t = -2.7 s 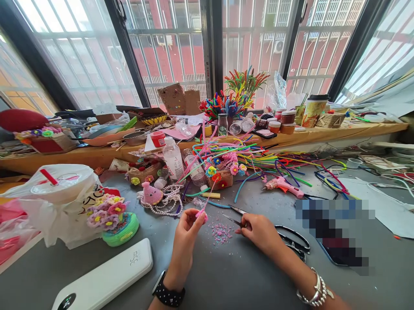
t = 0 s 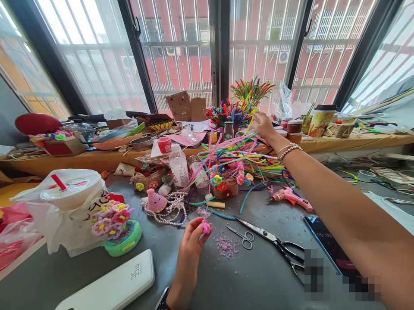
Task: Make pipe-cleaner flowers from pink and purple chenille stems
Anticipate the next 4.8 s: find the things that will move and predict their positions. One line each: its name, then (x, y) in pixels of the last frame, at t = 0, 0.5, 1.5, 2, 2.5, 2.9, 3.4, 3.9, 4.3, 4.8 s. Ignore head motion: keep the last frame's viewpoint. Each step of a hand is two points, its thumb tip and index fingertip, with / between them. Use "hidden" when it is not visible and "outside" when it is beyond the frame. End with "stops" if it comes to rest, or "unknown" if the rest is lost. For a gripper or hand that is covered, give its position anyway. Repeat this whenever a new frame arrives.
pink pipe-cleaner flower: (206, 226) (207, 239) (236, 250) stops
long yellow pipe cleaner: (247, 131) (251, 143) (250, 143) (262, 128) (311, 117) (261, 257) (208, 254) (227, 228) (218, 215) (221, 212)
left hand: (202, 224)/(203, 219) (213, 236)/(211, 223) (226, 167)/(224, 162) unknown
right hand: (253, 124)/(248, 113) (257, 134)/(252, 126) (261, 130)/(259, 126) (284, 107)/(284, 102) (324, 82)/(324, 63) (264, 189)/(256, 169) (223, 253)/(215, 248) (239, 239)/(244, 254) (253, 229)/(253, 239) (264, 222)/(261, 232)

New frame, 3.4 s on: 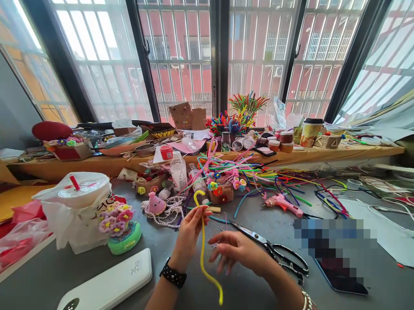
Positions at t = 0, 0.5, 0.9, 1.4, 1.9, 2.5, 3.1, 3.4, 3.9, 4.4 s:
long yellow pipe cleaner: (202, 250) (220, 228) (213, 217) (216, 213) (223, 266) (222, 288) (211, 210) (228, 226) (239, 264) (219, 288)
left hand: (203, 210)/(206, 208) (204, 211)/(207, 209) (197, 207)/(199, 204) (182, 203)/(183, 200) (198, 209)/(201, 207) (231, 247)/(226, 255) (197, 208)/(200, 209) (199, 209)/(201, 208) (221, 225)/(230, 225) (229, 232)/(233, 240)
right hand: (216, 248)/(209, 246) (231, 238)/(236, 252) (244, 229)/(245, 240) (253, 223)/(251, 233) (277, 308)/outside (230, 236)/(229, 237) (252, 220)/(237, 211) (249, 224)/(235, 216) (238, 234)/(239, 245) (241, 216)/(234, 236)

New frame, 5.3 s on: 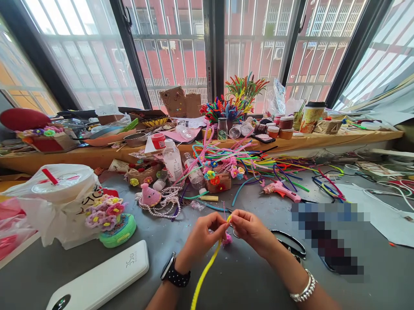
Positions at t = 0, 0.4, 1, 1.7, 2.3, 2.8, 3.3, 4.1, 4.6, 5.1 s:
large black-handled scissors: (276, 237) (276, 237) (276, 237) (276, 237) (276, 237) (276, 237) (276, 237) (266, 239) (268, 254) (247, 261)
long yellow pipe cleaner: (200, 282) (227, 286) (211, 286) (197, 286) (189, 278) (208, 286) (187, 286) (178, 288) (187, 292) (185, 294)
left hand: (230, 225)/(228, 233) (226, 225)/(222, 232) (235, 230)/(228, 235) (233, 230)/(225, 237) (236, 226)/(230, 235) (234, 225)/(228, 235) (228, 222)/(223, 229) (211, 209)/(210, 214) stops
right hand: (232, 218)/(233, 225) (232, 216)/(233, 221) (231, 216)/(232, 223) (232, 222)/(236, 230) (233, 213)/(235, 223) (233, 216)/(236, 225) (244, 206)/(246, 212) (279, 253)/(276, 252) (294, 281)/(272, 268) (275, 283)/(254, 274)

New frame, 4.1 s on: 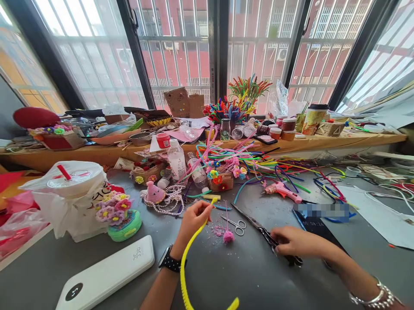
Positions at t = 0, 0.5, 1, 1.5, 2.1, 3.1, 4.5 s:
large black-handled scissors: (267, 235) (269, 247) (250, 252) (243, 246) (237, 245) (231, 250) (234, 243)
long yellow pipe cleaner: (183, 280) (191, 283) (189, 285) (183, 283) (169, 278) (190, 273) (181, 284)
left hand: (214, 207)/(213, 212) (213, 205)/(213, 210) (214, 208)/(215, 212) (221, 215)/(222, 222) (222, 218)/(219, 226) (217, 221)/(217, 229) (217, 212)/(217, 218)
right hand: (279, 250)/(277, 249) (293, 276)/(273, 264) (275, 276)/(255, 269) (264, 267)/(249, 269) (257, 268)/(249, 275) (248, 263)/(251, 280) (258, 269)/(250, 274)

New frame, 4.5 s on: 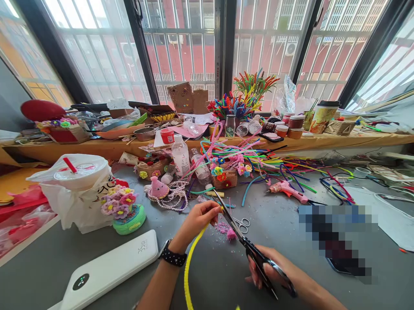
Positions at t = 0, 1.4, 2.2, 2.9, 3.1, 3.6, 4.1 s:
large black-handled scissors: (246, 243) hidden (254, 242) (274, 219) stops
long yellow pipe cleaner: (186, 280) (157, 269) (207, 274) (197, 259) stops
left hand: (222, 208)/(222, 215) (223, 211)/(221, 221) (204, 208)/(205, 215) (172, 199)/(170, 192) (184, 197)/(184, 189) (220, 224)/(223, 222) (218, 219)/(220, 220)

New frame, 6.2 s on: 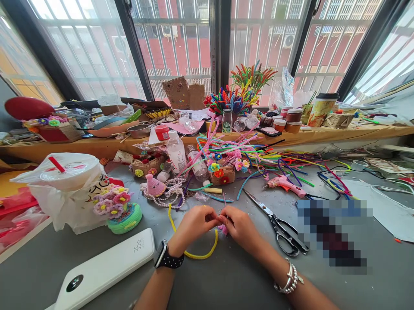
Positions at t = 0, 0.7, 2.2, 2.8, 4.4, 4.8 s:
pink pipe-cleaner flower: (223, 227) (224, 227) (225, 226) (227, 227) (235, 205) (236, 205)
tiny yellow pipe-cleaner coil: hidden hidden hidden (201, 210) (211, 210) (211, 210)
clear pack of glue sticks: hidden hidden hidden hidden (178, 213) (167, 210)
left hand: (221, 220)/(215, 225) (222, 220)/(221, 221) (224, 220)/(226, 211) (199, 210)/(199, 212) (165, 219)/(171, 215) (155, 212)/(162, 213)
right hand: (220, 216)/(221, 223) (221, 215)/(221, 222) (224, 211)/(222, 216) (229, 230)/(228, 219) (239, 204)/(237, 206) (240, 203)/(238, 205)

